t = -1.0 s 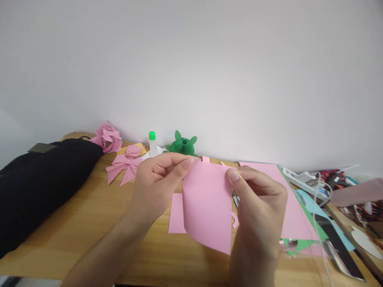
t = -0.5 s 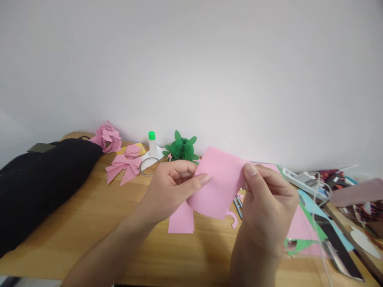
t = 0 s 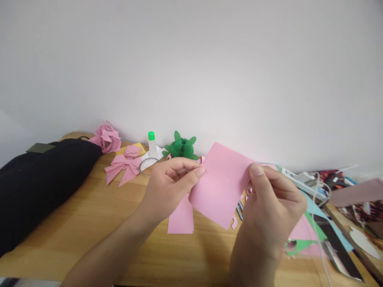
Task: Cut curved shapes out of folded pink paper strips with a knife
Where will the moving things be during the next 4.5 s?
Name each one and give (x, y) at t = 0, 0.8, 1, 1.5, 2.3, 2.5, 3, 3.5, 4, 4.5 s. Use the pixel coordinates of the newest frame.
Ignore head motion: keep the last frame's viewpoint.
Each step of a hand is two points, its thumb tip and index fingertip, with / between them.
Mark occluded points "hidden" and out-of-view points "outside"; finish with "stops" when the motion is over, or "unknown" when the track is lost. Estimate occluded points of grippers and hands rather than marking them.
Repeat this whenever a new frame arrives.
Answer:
pink rectangular paper sheet: (220, 184) (214, 179) (206, 191) (199, 267) (189, 280) outside (202, 283) (207, 265) (211, 264) (199, 285)
left hand: (203, 170)/(205, 172) (194, 163)/(197, 168) (193, 169)/(195, 176) (200, 225)/(197, 241) (194, 239)/(187, 255) (198, 241)/(195, 255) (198, 243)/(197, 260) (183, 222)/(182, 229) (177, 240)/(169, 258) (184, 259)/(176, 274)
right hand: (251, 165)/(250, 170) (247, 167)/(246, 171) (238, 185)/(238, 194) (207, 230)/(208, 236) (229, 230)/(234, 236) (215, 238)/(221, 250) (219, 241)/(227, 258) (223, 239)/(231, 253) (227, 239)/(234, 252) (207, 251)/(213, 260)

